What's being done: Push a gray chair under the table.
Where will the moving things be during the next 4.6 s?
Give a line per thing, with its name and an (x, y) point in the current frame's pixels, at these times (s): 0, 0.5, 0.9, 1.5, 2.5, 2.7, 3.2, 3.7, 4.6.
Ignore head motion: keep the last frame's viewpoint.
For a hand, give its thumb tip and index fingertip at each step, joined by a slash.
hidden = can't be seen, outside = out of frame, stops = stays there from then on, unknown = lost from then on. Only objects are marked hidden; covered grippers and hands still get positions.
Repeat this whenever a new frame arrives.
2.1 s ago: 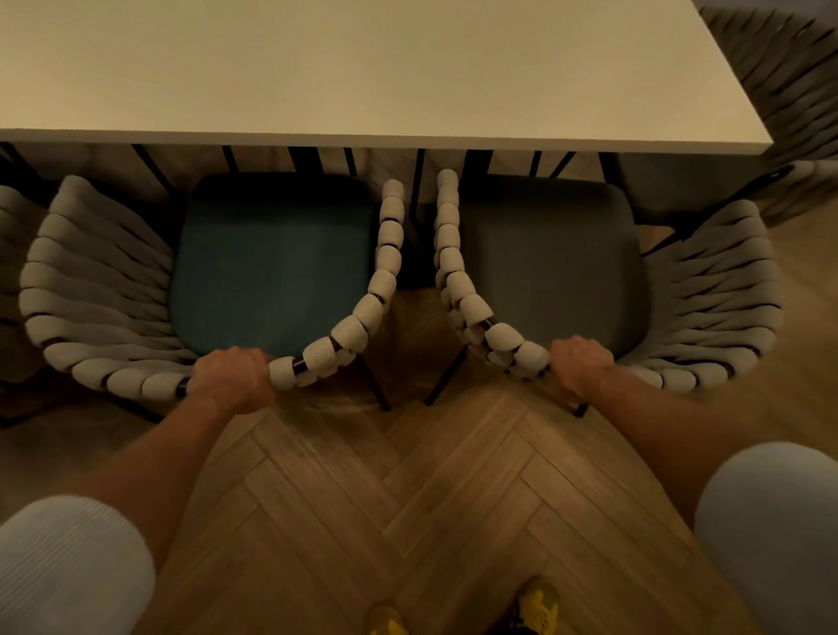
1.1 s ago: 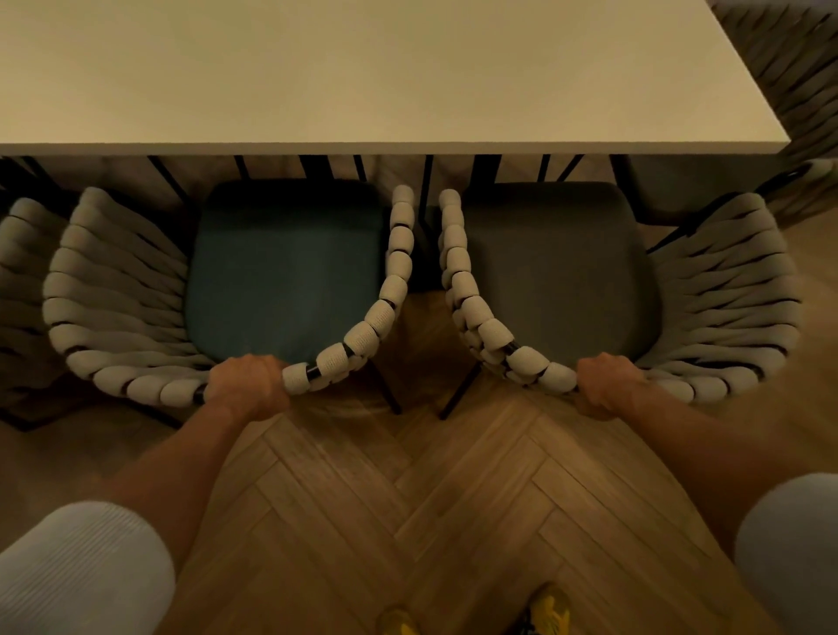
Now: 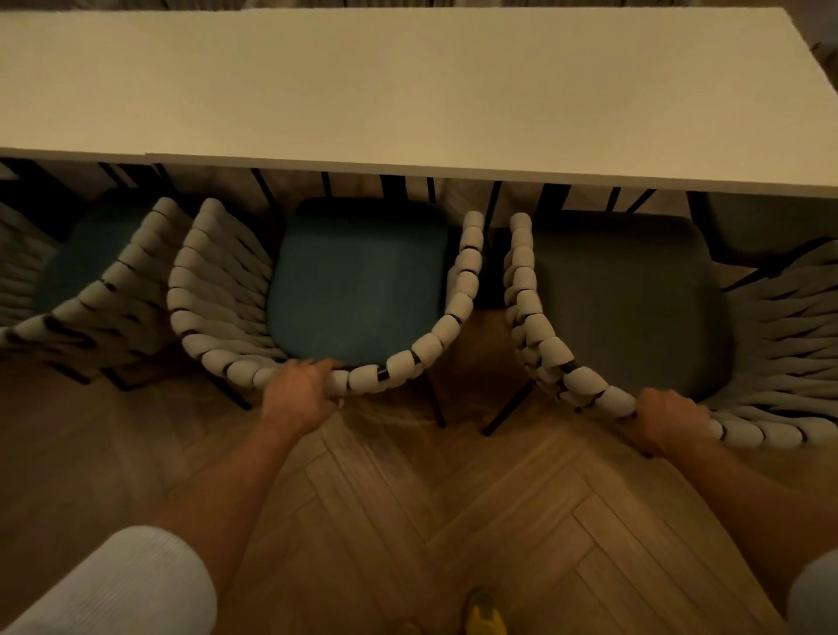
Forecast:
gray woven chair with teal seat: (340, 291) (340, 291) (330, 296) (329, 289) (300, 293) (290, 294) (284, 294) (283, 295) (323, 301)
gray woven chair with teal seat: (85, 275) (85, 275) (76, 272) (82, 268) (66, 269) (64, 269) (58, 269) (58, 270) (157, 276)
left hand: (344, 399)/(339, 368) (128, 405)/(123, 362) (59, 353)/(44, 309) (58, 338)/(58, 322) (68, 328)/(60, 320) (69, 329)/(60, 321) (70, 329)/(61, 322) (76, 336)/(68, 315) (409, 386)/(394, 357)
right hand: (624, 421)/(639, 420) (255, 405)/(276, 359) (192, 368)/(235, 365) (226, 361)/(238, 345) (177, 361)/(227, 351) (162, 359)/(224, 353) (159, 361)/(227, 354) (158, 363)/(222, 358) (574, 412)/(609, 383)

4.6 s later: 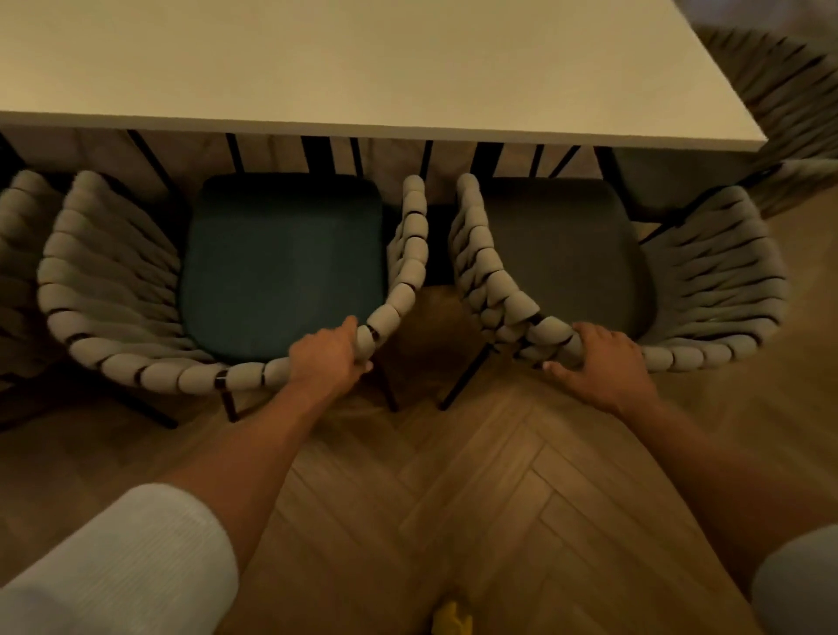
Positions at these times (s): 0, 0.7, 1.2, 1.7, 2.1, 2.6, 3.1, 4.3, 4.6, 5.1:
gray woven chair with gray seat: (583, 268) (581, 276) (585, 275) (588, 276) (589, 274) (757, 187) stops
left hand: (374, 362)/(353, 333) (373, 355)/(353, 344) (369, 359)/(350, 348) (369, 364)/(353, 349) (369, 362)/(352, 347) (369, 363)/(352, 346) (414, 357)/(372, 337) outside outside outside
right hand: (545, 361)/(572, 329) (535, 346)/(570, 349) (534, 346)/(572, 350) (540, 348)/(568, 347) (541, 354)/(571, 353) (550, 357)/(568, 341) (720, 409)/(733, 389) outside outside outside

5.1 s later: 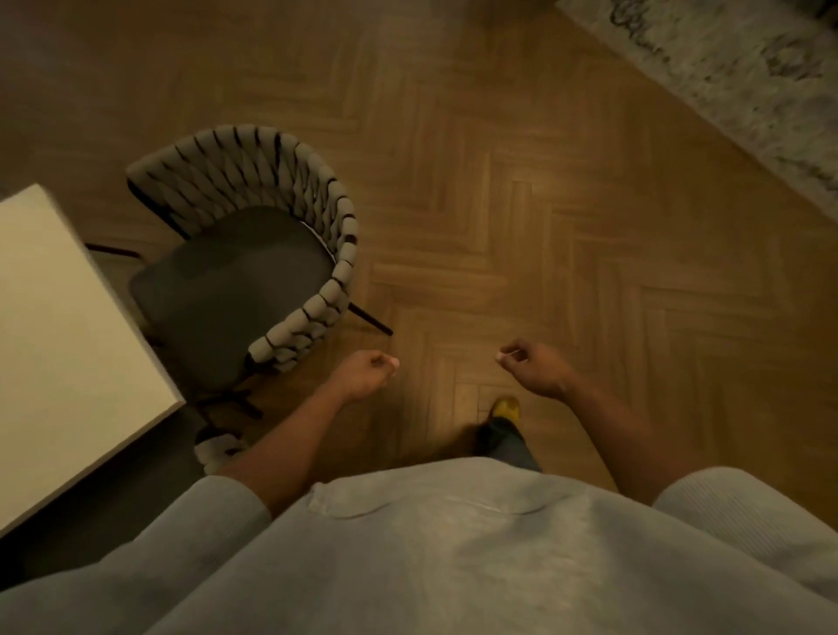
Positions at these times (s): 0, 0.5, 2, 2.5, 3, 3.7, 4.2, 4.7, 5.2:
gray woven chair with gray seat: (249, 268) (249, 268) (258, 259) (277, 250) (271, 257) (268, 256) (259, 229) (265, 223) (265, 223)
left hand: (397, 363)/(396, 369) (386, 271)/(387, 280) (300, 275)/(326, 304) (336, 271)/(351, 301) (322, 285)/(342, 315) (328, 277)/(343, 305) (344, 209)/(350, 232) (337, 163)/(344, 167) (387, 111)/(387, 110)
right hand: (498, 358)/(504, 357) (492, 188)/(496, 196) (176, 139)/(169, 137) (197, 150)/(183, 147) (190, 158)/(179, 152) (213, 151)/(210, 152) (245, 100)/(237, 106) (276, 87)/(284, 87) (303, 85)/(308, 92)

